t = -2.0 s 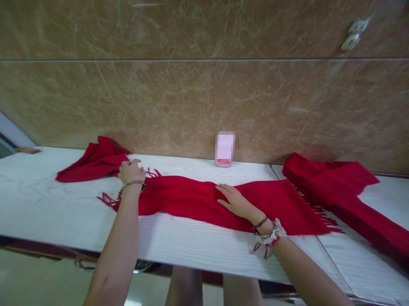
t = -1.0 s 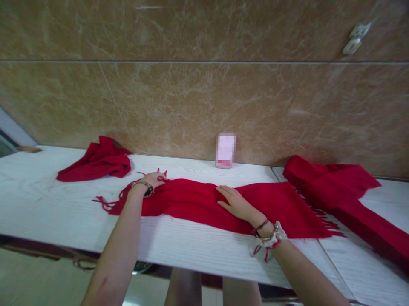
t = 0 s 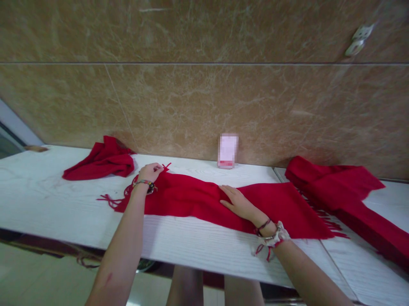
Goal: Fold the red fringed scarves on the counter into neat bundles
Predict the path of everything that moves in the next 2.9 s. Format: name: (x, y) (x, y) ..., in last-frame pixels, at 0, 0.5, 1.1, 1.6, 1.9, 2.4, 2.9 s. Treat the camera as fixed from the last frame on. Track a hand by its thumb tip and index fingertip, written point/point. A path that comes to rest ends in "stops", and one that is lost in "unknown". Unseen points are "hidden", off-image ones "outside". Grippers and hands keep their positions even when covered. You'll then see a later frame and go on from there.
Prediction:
left hand: (161, 169)/(161, 171) (173, 181)/(173, 182) (163, 194)/(163, 193) (158, 179)/(155, 181) (151, 160)/(147, 158) (145, 200)/(154, 181) (147, 197)/(151, 186)
right hand: (221, 201)/(217, 187) (226, 194)/(222, 183) (230, 189)/(229, 189) (232, 186)/(232, 187) (235, 180)/(234, 180) (217, 219)/(210, 200) (226, 191)/(222, 193)

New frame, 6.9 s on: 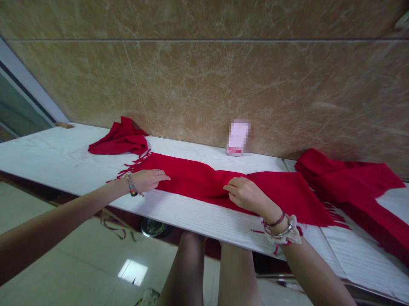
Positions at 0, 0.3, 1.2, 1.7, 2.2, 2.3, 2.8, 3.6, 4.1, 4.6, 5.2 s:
left hand: (157, 182)/(169, 181) (157, 184)/(168, 184) (173, 174)/(178, 166) (175, 170)/(175, 160) (213, 169)/(215, 165) (219, 171)/(220, 168) (222, 173)/(223, 173) (226, 172)/(226, 169) (222, 168)/(222, 166) (209, 186)/(211, 168) (202, 187)/(207, 167)
right hand: (230, 191)/(223, 191) (228, 193)/(219, 190) (218, 201)/(213, 187) (229, 180)/(227, 172) (236, 173)/(235, 171) (238, 173)/(235, 169) (242, 177)/(240, 174) (240, 173)/(241, 172) (248, 169)/(249, 170) (248, 170)/(248, 169) (222, 185)/(225, 172)

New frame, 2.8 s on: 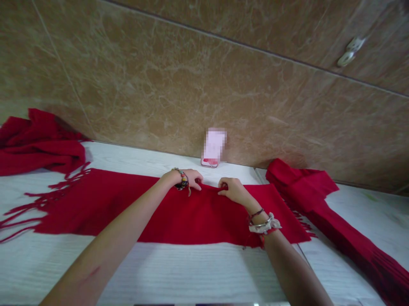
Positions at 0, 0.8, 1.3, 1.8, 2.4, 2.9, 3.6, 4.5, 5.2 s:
left hand: (197, 190)/(197, 189) (201, 188)/(201, 184) (197, 182)/(196, 180) (180, 211)/(184, 184) (172, 212)/(179, 182) (164, 217)/(174, 182) (181, 209)/(180, 182) unknown
right hand: (220, 193)/(217, 190) (217, 188)/(218, 187) (225, 183)/(225, 183) (225, 183)/(225, 182) (198, 208)/(201, 189) (241, 197)/(243, 185) (269, 200)/(264, 190) (250, 235)/(243, 235) (248, 228)/(243, 229)

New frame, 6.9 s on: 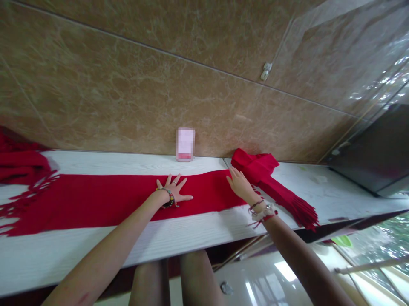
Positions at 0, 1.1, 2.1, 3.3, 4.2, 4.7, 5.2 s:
left hand: (193, 197)/(186, 179) (197, 203)/(195, 184) (197, 211)/(199, 189) unknown
right hand: (225, 178)/(225, 169) (238, 204)/(230, 199) (241, 203)/(239, 207) (230, 205)/(224, 204) (232, 199)/(227, 201) (229, 200)/(224, 198) (210, 187)/(209, 177)

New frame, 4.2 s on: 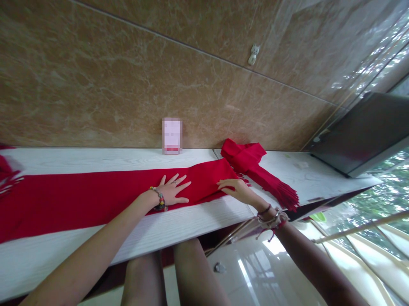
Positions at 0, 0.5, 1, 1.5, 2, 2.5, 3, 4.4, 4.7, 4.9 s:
right hand: (221, 189)/(217, 192) (218, 190)/(214, 189) (200, 179)/(199, 170) (199, 179)/(197, 168) (215, 166)/(216, 160) (216, 180)/(214, 172) (191, 178)/(189, 169) (133, 201)/(127, 192) (135, 200)/(128, 192) (131, 204)/(123, 194)

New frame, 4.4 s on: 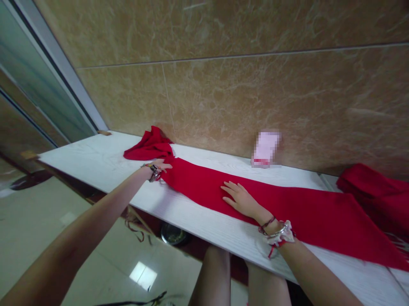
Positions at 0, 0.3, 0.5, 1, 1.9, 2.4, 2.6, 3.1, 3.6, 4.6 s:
left hand: (173, 169)/(170, 165) (171, 172)/(166, 164) (170, 175)/(163, 167) (167, 187)/(175, 185) (180, 190)/(187, 180) (188, 180)/(197, 179) (189, 176)/(194, 176) (186, 179)/(188, 182) (191, 189)/(194, 185) (205, 192)/(206, 191)
right hand: (223, 198)/(219, 188) (224, 197)/(220, 188) (223, 200)/(218, 189) (221, 202)/(211, 196) (226, 193)/(221, 182) (220, 203)/(215, 188) (223, 202)/(216, 185) (222, 200)/(219, 191) (224, 197)/(220, 189) (234, 200)/(234, 201)

